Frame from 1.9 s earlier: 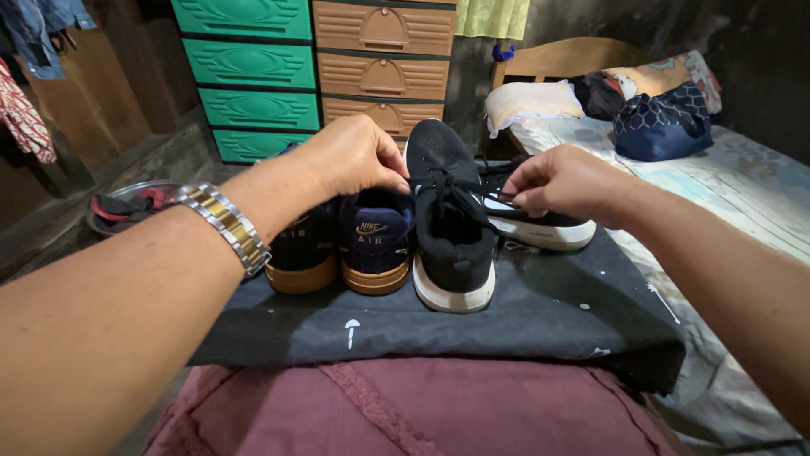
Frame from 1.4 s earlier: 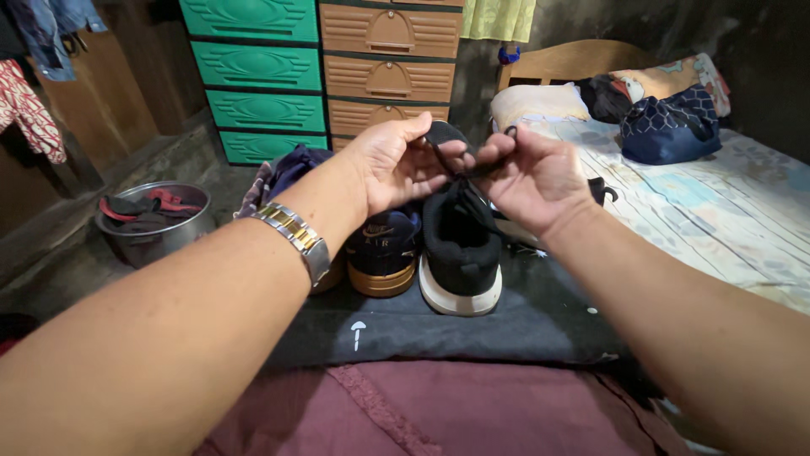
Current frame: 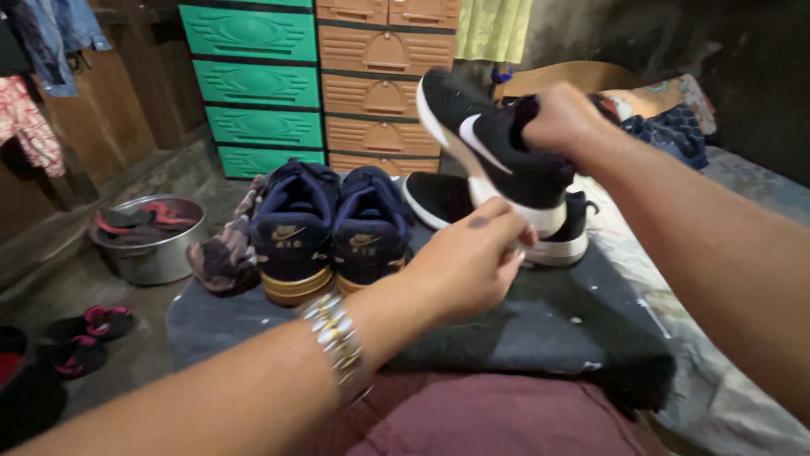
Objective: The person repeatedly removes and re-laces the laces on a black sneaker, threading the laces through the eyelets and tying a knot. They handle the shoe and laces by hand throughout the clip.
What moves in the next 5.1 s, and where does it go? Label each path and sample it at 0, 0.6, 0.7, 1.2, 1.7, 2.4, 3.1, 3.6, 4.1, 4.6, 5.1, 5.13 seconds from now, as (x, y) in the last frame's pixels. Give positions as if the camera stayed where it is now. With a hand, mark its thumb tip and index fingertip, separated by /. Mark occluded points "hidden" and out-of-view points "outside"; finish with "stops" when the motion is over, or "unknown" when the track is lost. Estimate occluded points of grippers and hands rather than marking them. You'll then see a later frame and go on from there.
black sneaker with white sole: (494, 152) (583, 141) (596, 129) (532, 214) (522, 243) (522, 236) (523, 227) (487, 229) stops
black sneaker with white sole: (475, 209) (478, 206) (490, 213) (449, 236) (450, 237) (446, 230) (456, 223) (441, 267) stops
navy Nike Air sneaker: (295, 231) (295, 231) (295, 231) (295, 231) (295, 231) (295, 231) (295, 231) (299, 235) (268, 242) (254, 268) stops
navy Nike Air sneaker: (370, 228) (370, 228) (370, 228) (370, 228) (370, 228) (370, 228) (370, 228) (371, 242) (338, 247) (323, 280) stops
camouflage cloth: (228, 247) (228, 247) (228, 247) (228, 247) (228, 247) (228, 247) (228, 247) (228, 247) (228, 247) (228, 247) (225, 165) (240, 172)
left hand: (520, 254)/(523, 244) (565, 247)/(541, 216) (559, 246)/(537, 224) (446, 262)/(448, 231) (435, 276)/(446, 242) (472, 291)/(456, 229) (488, 281)/(470, 220) (335, 283)/(309, 219) (315, 262)/(292, 215) (250, 198)/(212, 195) (219, 109)/(249, 113) (237, 112)/(264, 114)
right hand: (529, 132)/(518, 115) (621, 121)/(622, 109) (632, 116)/(635, 105) (561, 195)/(560, 184) (541, 222)/(533, 208) (513, 264)/(531, 234) (521, 261)/(536, 232) (368, 284)/(370, 238) (353, 275)/(372, 238) (352, 263)/(364, 219) (312, 119)/(298, 151) (318, 117)/(300, 143)

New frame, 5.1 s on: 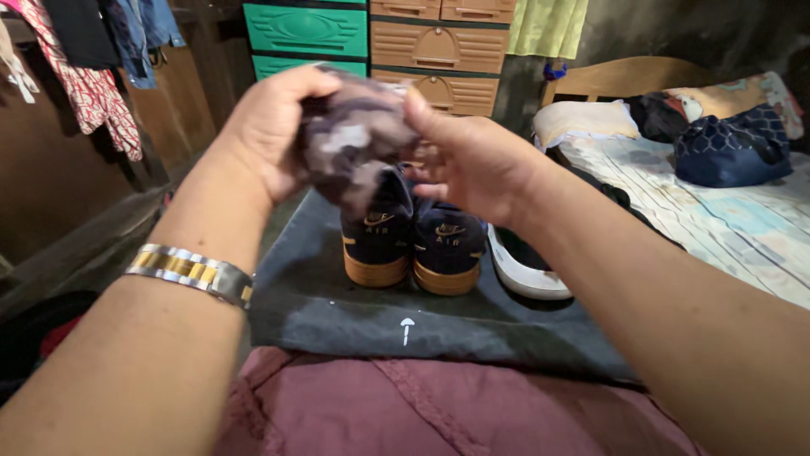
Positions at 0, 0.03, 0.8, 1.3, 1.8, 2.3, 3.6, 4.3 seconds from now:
navy Nike Air sneaker: (377, 231) (377, 231) (377, 231) (377, 231) (377, 231) (377, 231) (383, 215) (379, 214)
camouflage cloth: (354, 137) (369, 142) (446, 144) (478, 135) (460, 149) (335, 152) (332, 222) (328, 243)
left hand: (331, 92)/(353, 96) (347, 94)/(368, 97) (397, 84)/(458, 123) (427, 135)/(442, 96) (412, 134)/(394, 128) (336, 136)/(344, 129) (319, 222)/(313, 188) (342, 241)/(338, 214)
right hand: (413, 102)/(392, 133) (420, 100)/(396, 125) (448, 169)/(436, 112) (498, 129)/(474, 127) (479, 128)/(475, 114) (377, 139)/(365, 110) (383, 226)/(388, 213) (384, 221)/(390, 204)

